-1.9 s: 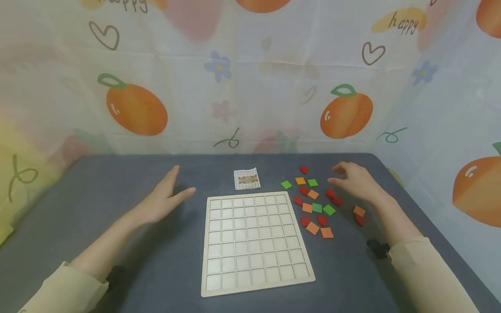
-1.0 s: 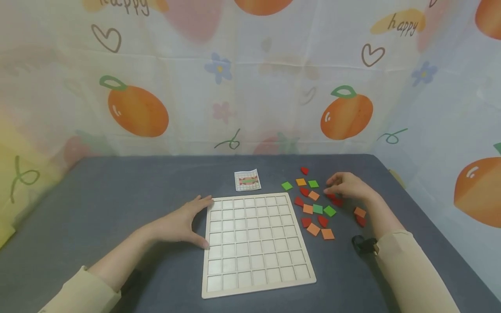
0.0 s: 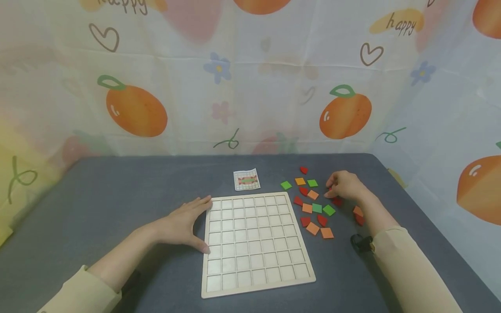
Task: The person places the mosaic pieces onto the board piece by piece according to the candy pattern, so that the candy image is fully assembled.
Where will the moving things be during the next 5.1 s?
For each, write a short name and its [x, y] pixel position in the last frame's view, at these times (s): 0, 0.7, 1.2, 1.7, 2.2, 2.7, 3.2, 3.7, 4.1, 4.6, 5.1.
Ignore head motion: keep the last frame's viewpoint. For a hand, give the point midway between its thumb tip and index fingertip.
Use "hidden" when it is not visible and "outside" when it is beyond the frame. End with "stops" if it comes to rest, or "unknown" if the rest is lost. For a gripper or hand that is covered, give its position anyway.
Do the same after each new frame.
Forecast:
red quarter-circle tile: [330, 194] [322, 189] [299, 182] [286, 192] [283, 211] [284, 217] [286, 218] stops
right hand: [320, 191] [311, 184] [291, 182] [278, 193] [277, 207] [277, 212] [280, 214] [281, 215] [281, 215] [279, 210] [294, 186]

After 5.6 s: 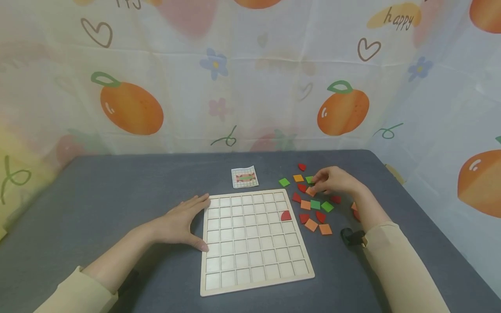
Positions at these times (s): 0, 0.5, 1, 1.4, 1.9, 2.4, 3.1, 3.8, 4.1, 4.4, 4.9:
orange square tile: [311, 191] [311, 192] [313, 190] [305, 186] [291, 204] [289, 221] [288, 224] stops
right hand: [305, 187] [305, 192] [307, 188] [298, 185] [284, 201] [281, 217] [281, 220] [281, 221] [282, 221] [281, 220] [292, 201]

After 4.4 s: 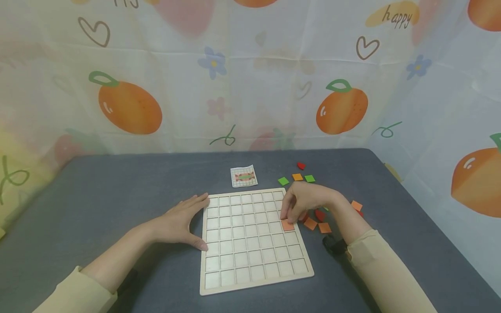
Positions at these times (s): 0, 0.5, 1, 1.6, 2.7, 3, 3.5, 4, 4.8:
red quarter-circle tile: [296, 197] [296, 197] [296, 197] [296, 197] [296, 195] [295, 189] [289, 210] [290, 228] [290, 235]
right hand: [280, 219] [292, 200] [301, 198] [289, 193] [288, 191] [289, 189] [284, 207] [286, 226] [284, 232]

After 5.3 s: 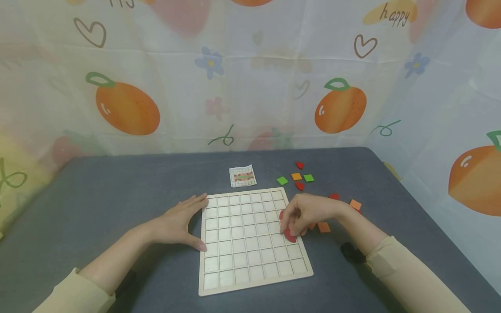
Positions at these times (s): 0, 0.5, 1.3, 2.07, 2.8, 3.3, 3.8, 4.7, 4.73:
right hand: [283, 232] [283, 232] [289, 233] [287, 233] [302, 183] [304, 194] [310, 211] stops

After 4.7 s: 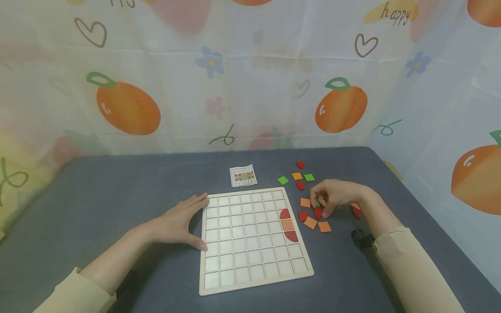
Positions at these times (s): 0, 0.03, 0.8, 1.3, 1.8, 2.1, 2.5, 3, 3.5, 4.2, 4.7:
red quarter-circle tile: [319, 212] [319, 212] [302, 196] [285, 202] [277, 218] [278, 230] [277, 236] stops
right hand: [313, 212] [313, 212] [293, 196] [276, 200] [270, 216] [273, 226] [272, 232] [273, 235] [274, 236] [273, 223] [290, 187]

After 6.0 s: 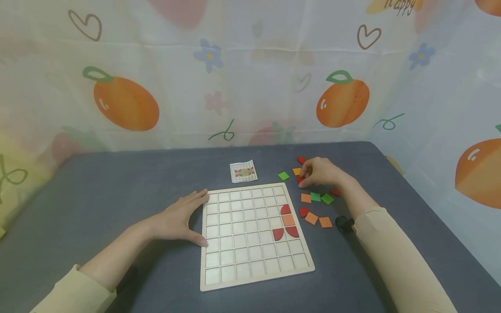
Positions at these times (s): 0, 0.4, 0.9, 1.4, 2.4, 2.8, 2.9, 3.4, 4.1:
red quarter-circle tile: [301, 181] [301, 179] [295, 175] [275, 199] [272, 210] stops
right hand: [295, 182] [295, 181] [289, 178] [268, 197] [265, 209] [266, 210] [266, 211] [265, 207] [296, 182]

